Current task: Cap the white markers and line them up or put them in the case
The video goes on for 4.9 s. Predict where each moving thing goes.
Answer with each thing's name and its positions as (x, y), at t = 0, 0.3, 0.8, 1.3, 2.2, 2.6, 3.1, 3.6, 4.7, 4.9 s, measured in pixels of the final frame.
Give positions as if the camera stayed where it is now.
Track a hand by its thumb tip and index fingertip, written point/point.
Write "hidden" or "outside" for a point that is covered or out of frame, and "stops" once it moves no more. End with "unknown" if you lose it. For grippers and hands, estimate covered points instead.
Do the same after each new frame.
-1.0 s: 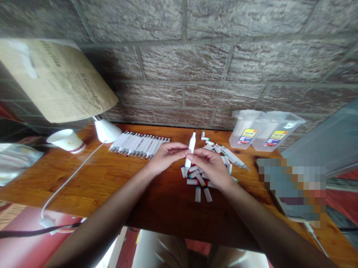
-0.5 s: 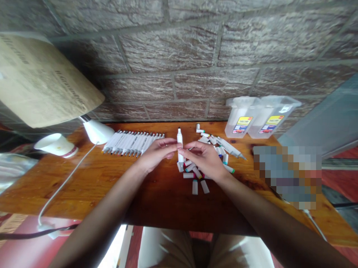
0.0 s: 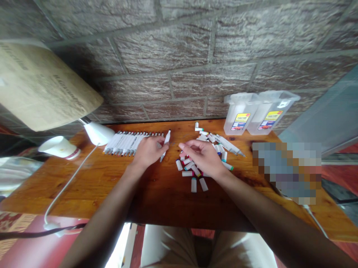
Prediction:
white dual-tip marker: (166, 145) (163, 146) (164, 146) (163, 146) (163, 142) (163, 139) stops
white dual-tip marker: (230, 146) (230, 146) (230, 146) (229, 146) (226, 143) (186, 153) (186, 149) (178, 143) (167, 148) (167, 148)
white dual-tip marker: (222, 144) (222, 144) (222, 144) (222, 144) (222, 144) (222, 144) (222, 144) hidden (220, 139) (214, 137)
left hand: (167, 144)/(166, 146) (164, 143)/(164, 140) (166, 143)/(164, 139) (165, 144)/(165, 139) (174, 139)/(172, 141) (186, 148)/(183, 152) (186, 154)/(183, 145) (183, 146)/(179, 142) (169, 144)/(168, 142) (168, 143)/(167, 142)
right hand: (179, 146)/(181, 152) (179, 146)/(181, 155) (213, 132)/(211, 132) (223, 143)/(226, 145) (215, 137)/(221, 143) (185, 152)/(181, 148) (188, 149)/(182, 143) (192, 138)/(193, 134) (216, 137)/(216, 137) (209, 134)/(207, 136)

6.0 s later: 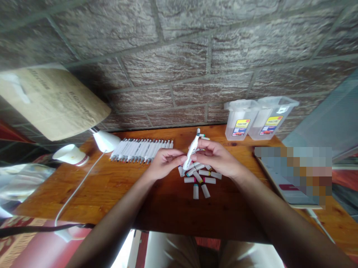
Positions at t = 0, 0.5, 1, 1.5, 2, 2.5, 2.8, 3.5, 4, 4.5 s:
white dual-tip marker: (191, 153) (189, 149) (182, 146) (176, 146) (188, 158) (193, 147) (190, 152) (176, 150) stops
pile of white marker caps: (200, 172) (200, 172) (200, 172) (200, 172) (200, 172) (200, 172) (200, 172) (200, 172) (200, 172) (207, 167)
left hand: (189, 159)/(188, 163) (189, 160)/(186, 158) (185, 152)/(181, 145) (180, 148)/(177, 139) (181, 153)/(184, 149) (181, 148)/(176, 152) (190, 159)/(185, 157) (177, 153)/(175, 153) (175, 154)/(174, 156) (211, 214)/(210, 154)
right hand: (190, 161)/(190, 154) (189, 156)/(187, 152) (188, 147)/(188, 148) (191, 146)/(190, 147) (186, 157)/(181, 151) (187, 150)/(192, 156) (186, 150)/(193, 159) (189, 149)/(189, 147) (196, 144)/(195, 142) (204, 142)/(203, 133)

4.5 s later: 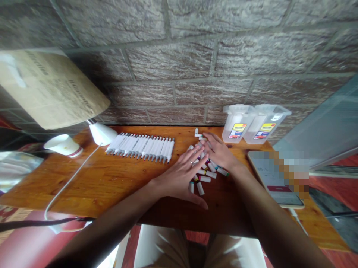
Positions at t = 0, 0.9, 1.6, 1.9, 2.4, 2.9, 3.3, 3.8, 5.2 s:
pile of white marker caps: (206, 165) (207, 165) (210, 160) (205, 161) (208, 160) (209, 161) (208, 159) (210, 161) (207, 158)
left hand: (204, 210)/(208, 154) (210, 185)/(211, 157) (203, 161)/(196, 144) (195, 152)/(189, 141) (202, 173)/(197, 144) (210, 181)/(204, 147) (207, 176)/(196, 143) (210, 187)/(206, 147) (184, 167)/(180, 166)
right hand: (202, 142)/(201, 134) (205, 144)/(204, 147) (211, 141)/(207, 144) (207, 142)/(204, 145) (207, 142)/(202, 141) (208, 144)/(204, 141) (221, 144)/(220, 144) (218, 146)/(214, 145) (233, 150)/(231, 150)

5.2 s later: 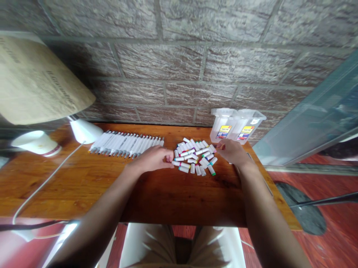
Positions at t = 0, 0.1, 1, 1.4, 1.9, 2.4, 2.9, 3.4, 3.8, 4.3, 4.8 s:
white dual-tip marker: (162, 144) (162, 144) (162, 144) (162, 144) (162, 144) (158, 149) (167, 144) (174, 141) (176, 140) (180, 147) (182, 150)
smartphone with charging cable: hidden hidden (252, 175) (263, 183) stops
white cap with green end: hidden hidden (230, 158) (230, 158) (230, 158) (223, 149) (216, 141) (197, 154) (200, 155) hidden hidden
left hand: (173, 166)/(169, 165) (174, 167)/(169, 166) (175, 165)/(169, 164) (173, 163)/(167, 161) (165, 145)/(161, 147) (161, 145)/(158, 149) (170, 144)/(165, 149) (174, 137)/(175, 140) (176, 141)/(177, 137) (181, 152)/(180, 146) (183, 156)/(169, 154)
right hand: (219, 149)/(217, 149) (221, 148)/(219, 148) (242, 172)/(255, 156) (251, 175)/(267, 164) (245, 165)/(257, 154) (217, 145)/(218, 144) (216, 144)/(215, 142) (201, 156)/(196, 154) (202, 156)/(196, 155) (183, 146)/(180, 152) (182, 148)/(177, 152)

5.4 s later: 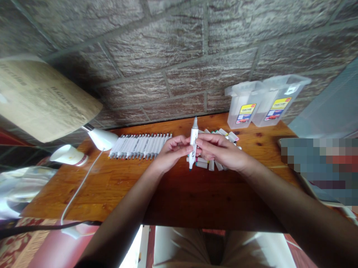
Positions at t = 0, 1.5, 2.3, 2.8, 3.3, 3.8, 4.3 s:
white dual-tip marker: (193, 143) (195, 144) (186, 138) (175, 133) (169, 130) stops
white cap with teal end: hidden (190, 160) (190, 160) (190, 160) (184, 169) (188, 162) (187, 165)
left hand: (194, 148)/(188, 148) (197, 150)/(187, 151) (190, 144)/(186, 138) (178, 135)/(178, 129) (171, 130)/(173, 126) stops
right hand: (196, 142)/(187, 144) (195, 143)/(195, 149) (197, 141)/(198, 148) (201, 164)/(203, 166) (190, 170)/(183, 169) (191, 165)/(183, 165) (193, 161)/(184, 158)

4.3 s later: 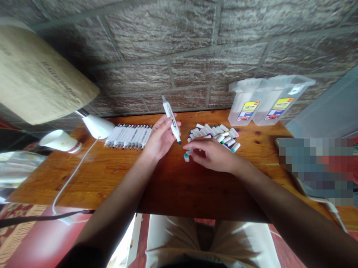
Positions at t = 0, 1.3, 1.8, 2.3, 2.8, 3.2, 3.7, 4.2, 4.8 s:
white cap with teal end: hidden (195, 147) (195, 146) (190, 150) (185, 151) (187, 153) (195, 149) (192, 156) (189, 154)
right hand: (193, 154)/(184, 151) (194, 149)/(194, 146) (195, 149)/(194, 145) (196, 148)/(190, 134) (199, 144)/(189, 141) (191, 153)/(186, 157) (198, 152)/(191, 152) (195, 158)/(189, 158) (185, 156)/(181, 156)

